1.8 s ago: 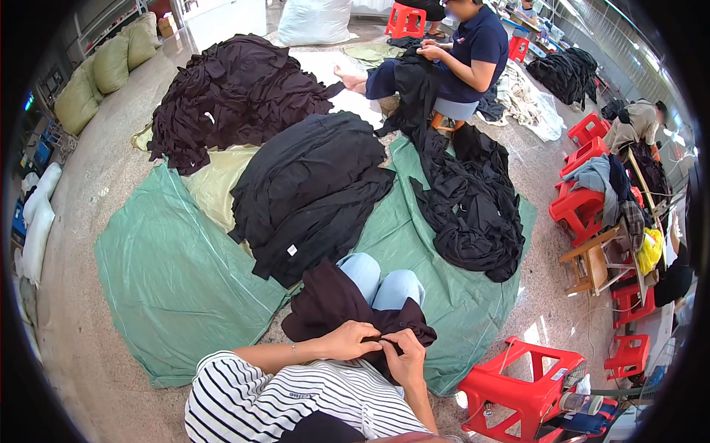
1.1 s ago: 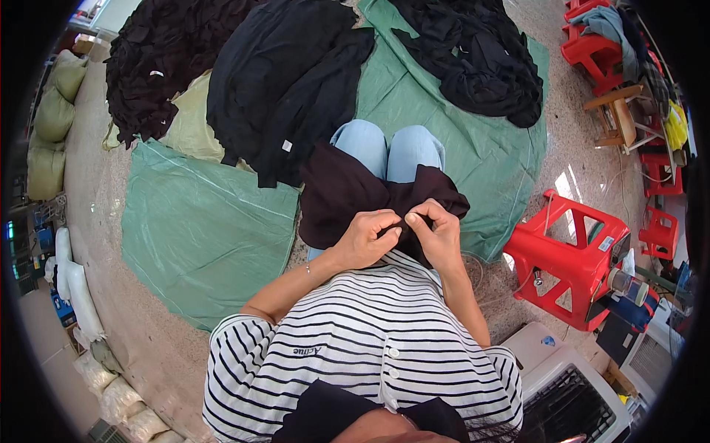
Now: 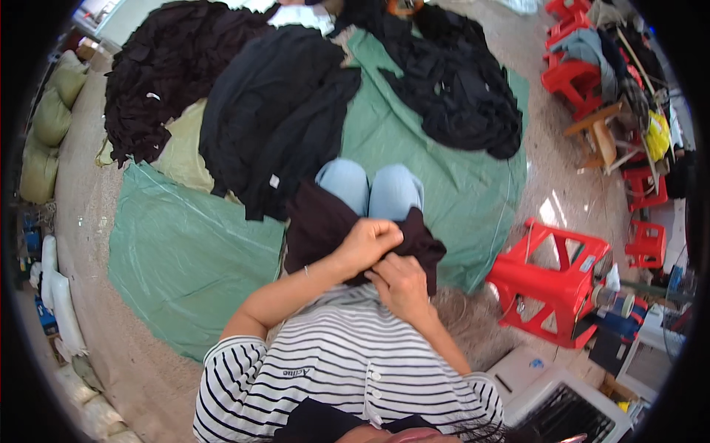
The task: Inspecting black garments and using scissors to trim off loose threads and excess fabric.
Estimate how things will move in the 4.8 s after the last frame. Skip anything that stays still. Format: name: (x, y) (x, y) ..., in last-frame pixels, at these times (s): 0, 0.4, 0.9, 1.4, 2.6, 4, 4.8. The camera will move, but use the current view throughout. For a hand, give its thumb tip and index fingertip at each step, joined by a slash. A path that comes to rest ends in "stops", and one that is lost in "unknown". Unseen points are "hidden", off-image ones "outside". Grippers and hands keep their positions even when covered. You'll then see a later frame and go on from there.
dark maroon buttoned garment: (349, 227) (349, 243) (334, 234) (331, 234) (337, 234) (114, 67) hidden
dark maroon buttoned garment: hidden hidden hidden hidden hidden (345, 248) (374, 251)
left hand: (400, 235)/(399, 242) (392, 222)/(396, 225) (401, 236)/(399, 235) (394, 240)/(394, 245) (389, 255)/(391, 254) (106, 68)/(84, 53) (356, 249)/(353, 233)
right hand: (371, 275)/(374, 270) (395, 265)/(398, 260) (403, 255)/(407, 253) (397, 253)/(403, 250) (398, 259)/(401, 254) (439, 214)/(437, 190) (454, 245)/(456, 243)

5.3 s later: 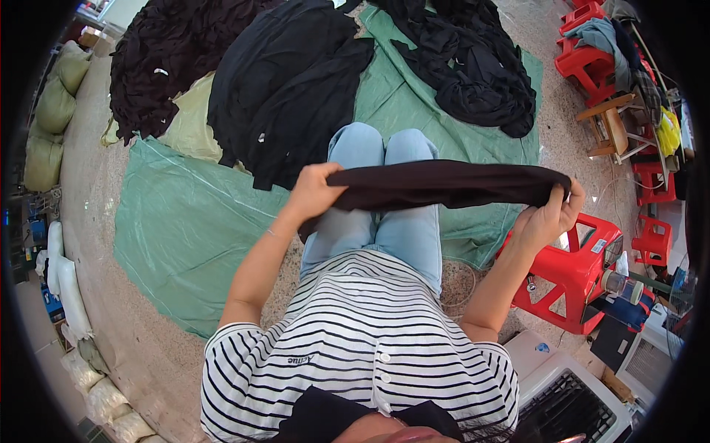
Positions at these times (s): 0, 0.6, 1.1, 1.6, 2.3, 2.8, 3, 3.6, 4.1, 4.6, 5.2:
dark maroon buttoned garment: (427, 185) (390, 194) (388, 187) (377, 192) (411, 189) (386, 194) (388, 196) (390, 195) (384, 189) stops
left hand: (349, 189)/(346, 178) (359, 181)/(354, 173) (388, 211)/(386, 203) (342, 120)/(340, 120) (334, 190)/(340, 182) (335, 157)/(330, 147) (372, 186)/(370, 182) (405, 190)/(398, 191) (394, 186)/(389, 190) (386, 204)/(384, 209) (388, 221)/(385, 217)
right hand: (560, 182)/(566, 181) (479, 199)/(490, 185) (454, 206)/(453, 198) (434, 175)/(432, 162) (550, 208)/(551, 200) (472, 185)/(481, 176) (443, 204)/(442, 183) (460, 163)/(459, 152) (387, 221)/(395, 216) (395, 215)/(400, 209) (395, 222)/(398, 216)

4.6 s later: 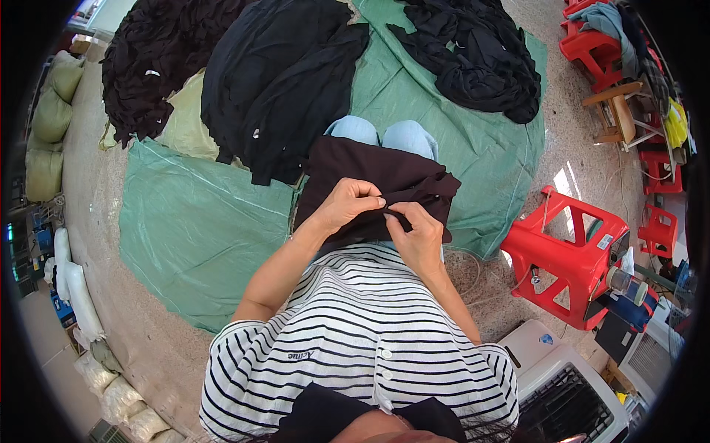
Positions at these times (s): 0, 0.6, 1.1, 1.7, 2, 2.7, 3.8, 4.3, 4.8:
left hand: (383, 201)/(381, 207) (386, 220)/(382, 214) (379, 222)/(378, 220) (399, 209)/(395, 222) (395, 227)/(382, 234) (393, 204)/(393, 209) (388, 224)/(385, 220) (384, 226)/(386, 227) (399, 222)/(379, 228)
right hand: (392, 214)/(396, 208) (392, 220)/(395, 215) (389, 214)/(388, 218) (376, 234)/(379, 231) (370, 243)/(372, 239) (398, 235)/(402, 229) (397, 228)/(400, 220) (396, 223)/(396, 223) (387, 241)/(391, 236)

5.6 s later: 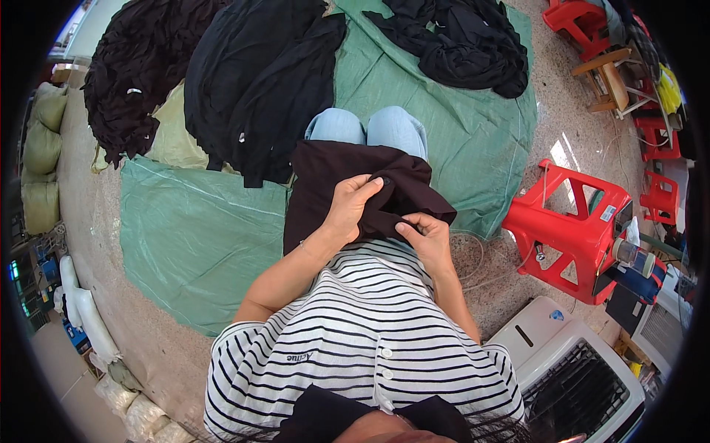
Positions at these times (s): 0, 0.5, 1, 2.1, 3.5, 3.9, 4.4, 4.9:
dark maroon buttoned garment: (366, 183) (363, 179) (362, 184) (325, 192) (340, 192) stops
left hand: (384, 180)/(388, 184) (393, 200)/(390, 207) (390, 218)/(377, 220) (397, 210)/(389, 207) (372, 207)/(377, 208) (376, 225)/(377, 229) (376, 232)/(372, 233) (372, 235)/(371, 236)
right hand: (398, 225)/(397, 222) (405, 222)/(408, 216) (399, 225)/(402, 217) (402, 193)/(406, 191) (394, 223)/(395, 219) (392, 235)/(390, 230) (388, 240)/(383, 231) (382, 235)/(382, 230)

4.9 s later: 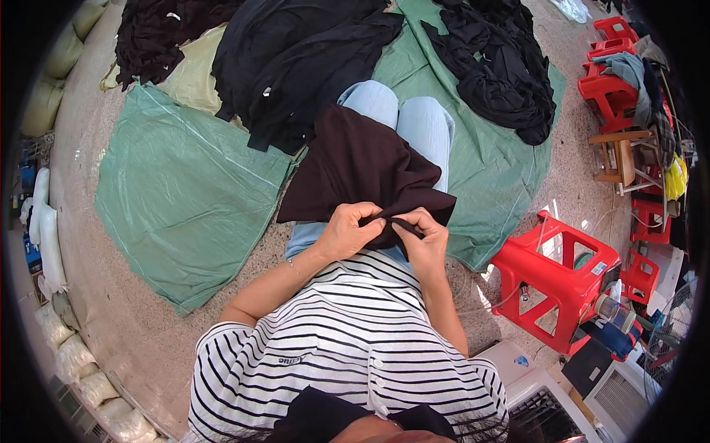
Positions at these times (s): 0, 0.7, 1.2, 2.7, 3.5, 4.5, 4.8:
dark maroon buttoned garment: (361, 172) (429, 228) outside hidden hidden hidden hidden
bunch of black garments: (326, 86) (326, 86) (326, 86) (326, 86) (341, 92) (200, 129) (262, 106)
left hand: (384, 222)/(381, 223) (396, 257)/(426, 192) unknown
right hand: (393, 225)/(396, 219) (475, 261)/(478, 239) (493, 143)/(486, 146) (420, 201)/(419, 201) (429, 195)/(434, 194) (415, 198)/(418, 199) (441, 228)/(443, 228)

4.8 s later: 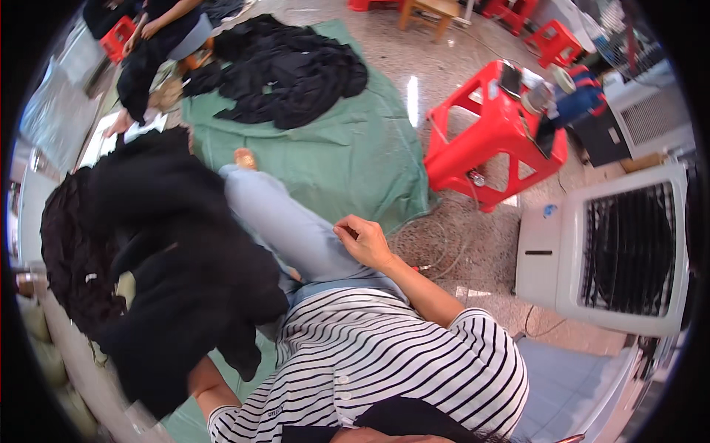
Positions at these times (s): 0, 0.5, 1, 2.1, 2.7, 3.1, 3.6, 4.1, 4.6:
bunch of black garments: (183, 288) (279, 235) (274, 246) (277, 224) (267, 228) stops
red air blow gun with hose: hidden (419, 266) (403, 274) (431, 238) (292, 209) (127, 145) (115, 174) (145, 180) (299, 188)
left hand: (190, 331)/(172, 309) (273, 255)/(257, 228) (240, 272)/(232, 253) (285, 194)/(273, 152) (314, 220)/(319, 199) (131, 155)/(156, 158) (112, 172)/(126, 162) (163, 178)/(167, 162) (389, 176)/(370, 136)
right hand: (339, 232)/(341, 230) (459, 213)/(460, 214) (406, 276)/(406, 266) (413, 247)/(405, 238) (311, 220)/(305, 191) (378, 173)/(378, 167) (456, 162)/(461, 158) (391, 180)/(406, 142) (336, 175)/(337, 107)

